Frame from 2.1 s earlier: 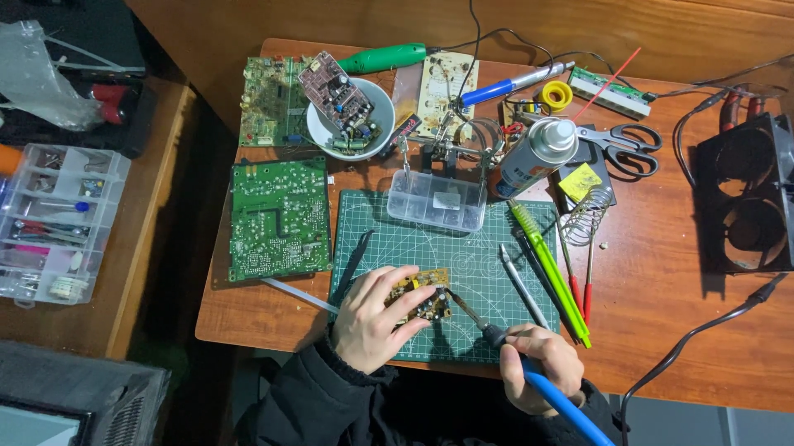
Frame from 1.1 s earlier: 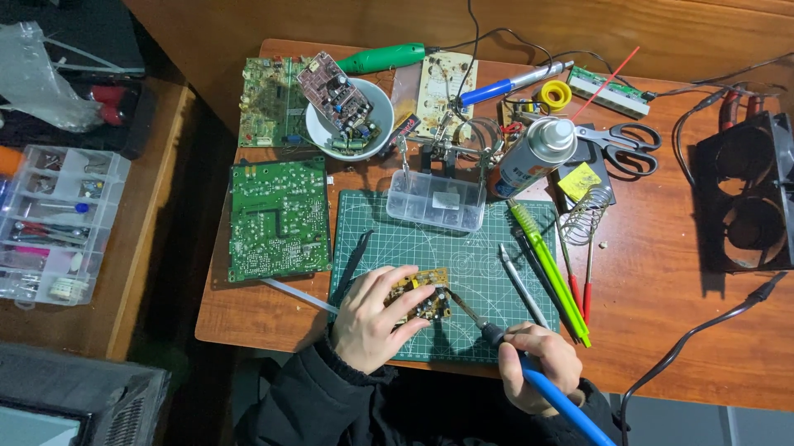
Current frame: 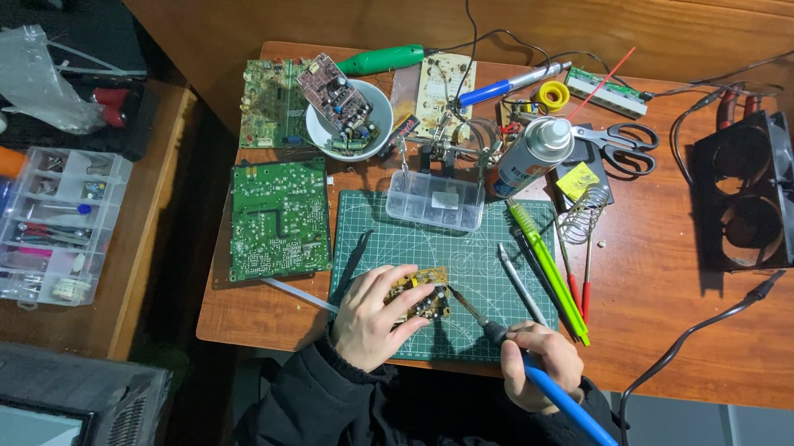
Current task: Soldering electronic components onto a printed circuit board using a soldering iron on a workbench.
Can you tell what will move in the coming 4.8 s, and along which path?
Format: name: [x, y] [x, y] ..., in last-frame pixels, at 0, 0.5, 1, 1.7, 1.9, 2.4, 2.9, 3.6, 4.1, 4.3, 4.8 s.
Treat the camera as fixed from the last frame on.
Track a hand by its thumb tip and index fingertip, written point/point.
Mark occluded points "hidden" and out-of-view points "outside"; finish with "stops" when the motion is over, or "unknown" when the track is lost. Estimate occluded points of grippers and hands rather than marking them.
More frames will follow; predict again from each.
right hand: [508, 342]/[514, 345] [502, 343]/[506, 347] [506, 343]/[511, 344] [514, 342]/[515, 341] [510, 344]/[509, 340] [517, 348]/[513, 339] [513, 347]/[510, 340] [512, 350]/[508, 342] [522, 352]/[527, 343] [515, 350]/[518, 343] [509, 349]/[513, 345]

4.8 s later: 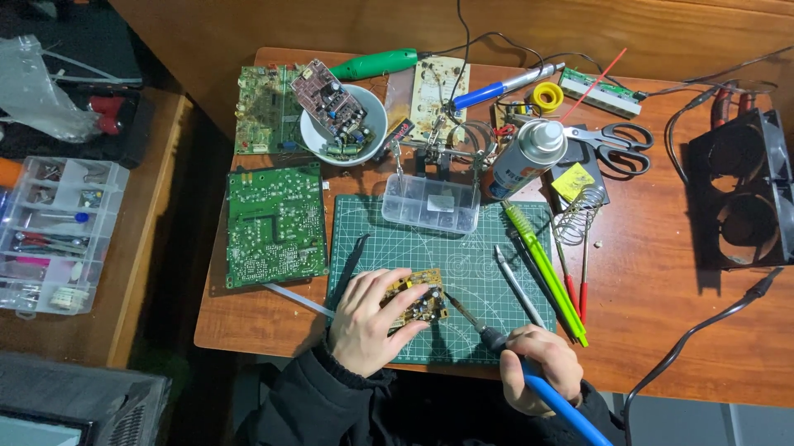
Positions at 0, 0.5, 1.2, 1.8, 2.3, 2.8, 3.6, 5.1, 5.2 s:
blue-handled soldering iron with black collar: [530, 377] [529, 377] [544, 389] [537, 379] [528, 373] [531, 374] [527, 371] [528, 361] [528, 361]
right hand: [506, 351]/[510, 347] [504, 351]/[509, 346] [533, 367]/[525, 358] [518, 354]/[516, 345] [505, 347]/[505, 343] [511, 353]/[509, 344] [504, 350]/[504, 342] [509, 339]/[503, 326] [506, 339]/[503, 329]

